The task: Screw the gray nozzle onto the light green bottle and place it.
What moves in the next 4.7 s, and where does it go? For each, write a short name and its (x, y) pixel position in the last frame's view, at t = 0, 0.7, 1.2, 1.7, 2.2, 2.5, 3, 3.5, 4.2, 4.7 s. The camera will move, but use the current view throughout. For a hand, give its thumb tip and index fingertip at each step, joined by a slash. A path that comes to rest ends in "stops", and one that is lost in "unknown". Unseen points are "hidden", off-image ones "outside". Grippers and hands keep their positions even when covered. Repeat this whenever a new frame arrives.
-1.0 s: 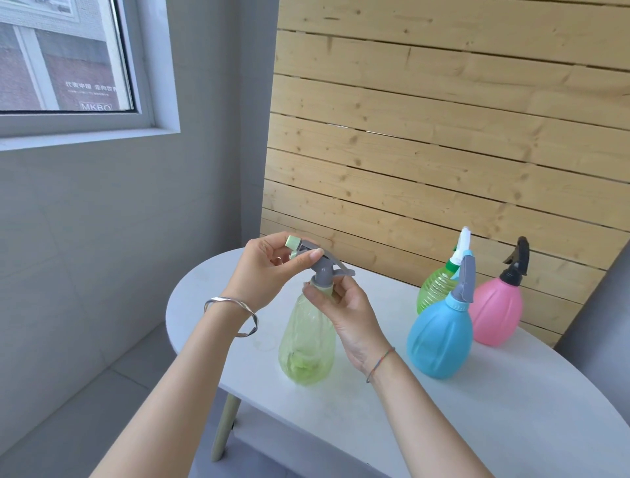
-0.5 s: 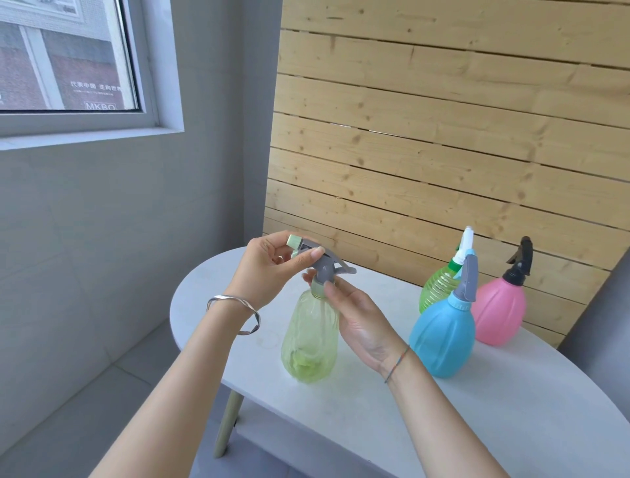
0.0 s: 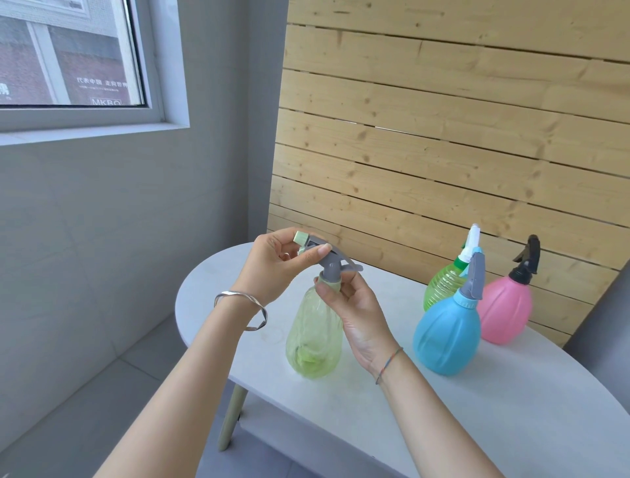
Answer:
light green translucent bottle: (315, 334) (315, 334) (315, 334) (320, 330) (331, 321) (338, 310) (503, 304) (552, 351) (517, 362) (515, 362)
gray spray nozzle with light green trigger: (330, 257) (329, 257) (328, 258) (331, 252) (377, 224) (387, 206) (594, 173) (602, 265) (551, 287) (550, 286)
left hand: (329, 245)/(330, 247) (329, 246)/(331, 247) (328, 246)/(327, 248) (318, 255)/(304, 223) (345, 324)/(350, 311) (353, 313)/(355, 296) (426, 267)/(430, 261) (463, 347)/(423, 298) (463, 349)/(431, 301) (461, 348)/(426, 300)
right hand: (315, 285)/(321, 278) (316, 283)/(324, 276) (318, 281)/(310, 271) (320, 281)/(322, 265) (370, 252)/(351, 241) (373, 238)/(362, 228) (563, 224)/(533, 207) (574, 291)/(573, 280) (512, 317)/(524, 307) (509, 317)/(527, 306)

